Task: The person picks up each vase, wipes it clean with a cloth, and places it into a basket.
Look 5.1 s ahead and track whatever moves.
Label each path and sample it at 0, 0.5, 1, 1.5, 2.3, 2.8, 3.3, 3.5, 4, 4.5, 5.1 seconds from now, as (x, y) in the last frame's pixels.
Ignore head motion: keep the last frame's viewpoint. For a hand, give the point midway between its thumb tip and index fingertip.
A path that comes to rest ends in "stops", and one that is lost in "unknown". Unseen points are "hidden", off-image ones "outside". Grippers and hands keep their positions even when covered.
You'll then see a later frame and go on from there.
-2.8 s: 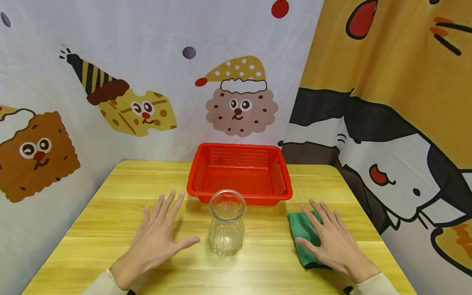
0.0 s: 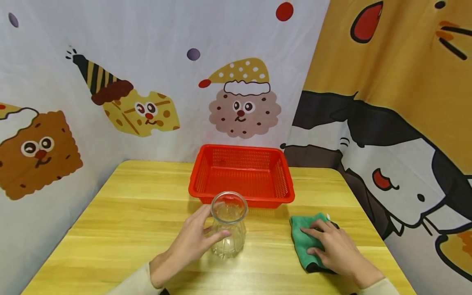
green cloth with black trim: (312, 241) (312, 240) (312, 240) (306, 240) (292, 242) (278, 236) (265, 228) (263, 227) (256, 225) (251, 225) (250, 226)
right hand: (305, 242) (305, 242) (306, 242) (305, 240) (290, 235) (277, 227) (268, 220) (265, 218) (254, 213) (248, 215) (247, 214)

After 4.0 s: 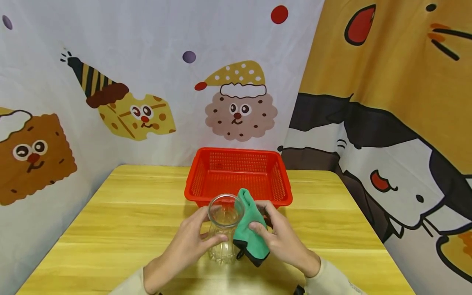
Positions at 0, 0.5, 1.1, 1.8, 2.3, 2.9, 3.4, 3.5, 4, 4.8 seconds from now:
green cloth with black trim: (252, 228) (247, 228) (246, 228) (245, 228) (244, 231) (245, 236) (248, 241) (249, 242) (252, 247) (254, 248)
right hand: (250, 216) (245, 217) (244, 216) (242, 219) (240, 228) (241, 233) (243, 236) (244, 239) (247, 247) (246, 249)

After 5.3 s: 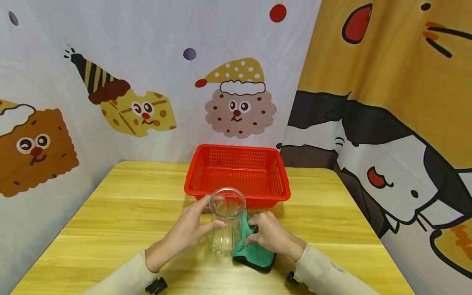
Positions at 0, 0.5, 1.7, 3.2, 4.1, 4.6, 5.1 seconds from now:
green cloth with black trim: (252, 243) (252, 245) (249, 241) (246, 227) stops
right hand: (246, 242) (242, 239) (240, 233) (242, 215) (239, 216) (239, 216) (239, 223)

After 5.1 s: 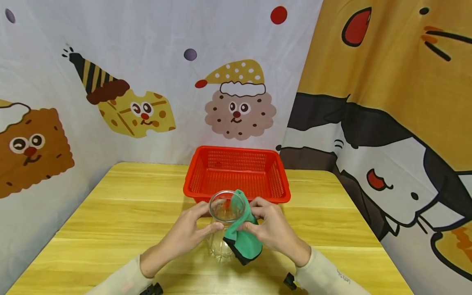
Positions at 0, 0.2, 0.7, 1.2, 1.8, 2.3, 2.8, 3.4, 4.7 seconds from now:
green cloth with black trim: (243, 228) (244, 229) (245, 235) (247, 239) (250, 245) stops
right hand: (239, 225) (239, 229) (248, 236) (249, 241) (244, 246) (247, 252) (245, 251) (243, 249) (243, 245)

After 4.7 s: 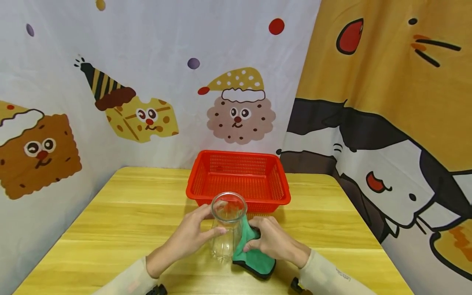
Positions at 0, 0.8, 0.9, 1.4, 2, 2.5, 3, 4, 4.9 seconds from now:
green cloth with black trim: (252, 247) (250, 241) (250, 240) (248, 232) (249, 226) (249, 225) (249, 225) (248, 226) (247, 229)
right hand: (243, 245) (241, 237) (241, 236) (239, 225) (242, 215) (243, 215) (243, 217) (242, 220) (241, 227)

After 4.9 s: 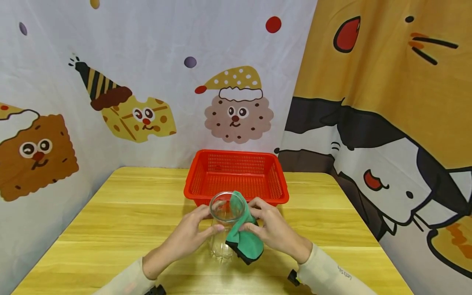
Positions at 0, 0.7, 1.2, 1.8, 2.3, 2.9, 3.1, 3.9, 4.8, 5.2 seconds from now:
green cloth with black trim: (245, 229) (246, 234) (247, 237) (250, 242) stops
right hand: (240, 226) (242, 233) (251, 238) (243, 240) (244, 247) (244, 248) (243, 248) (248, 248) (241, 242) (241, 236)

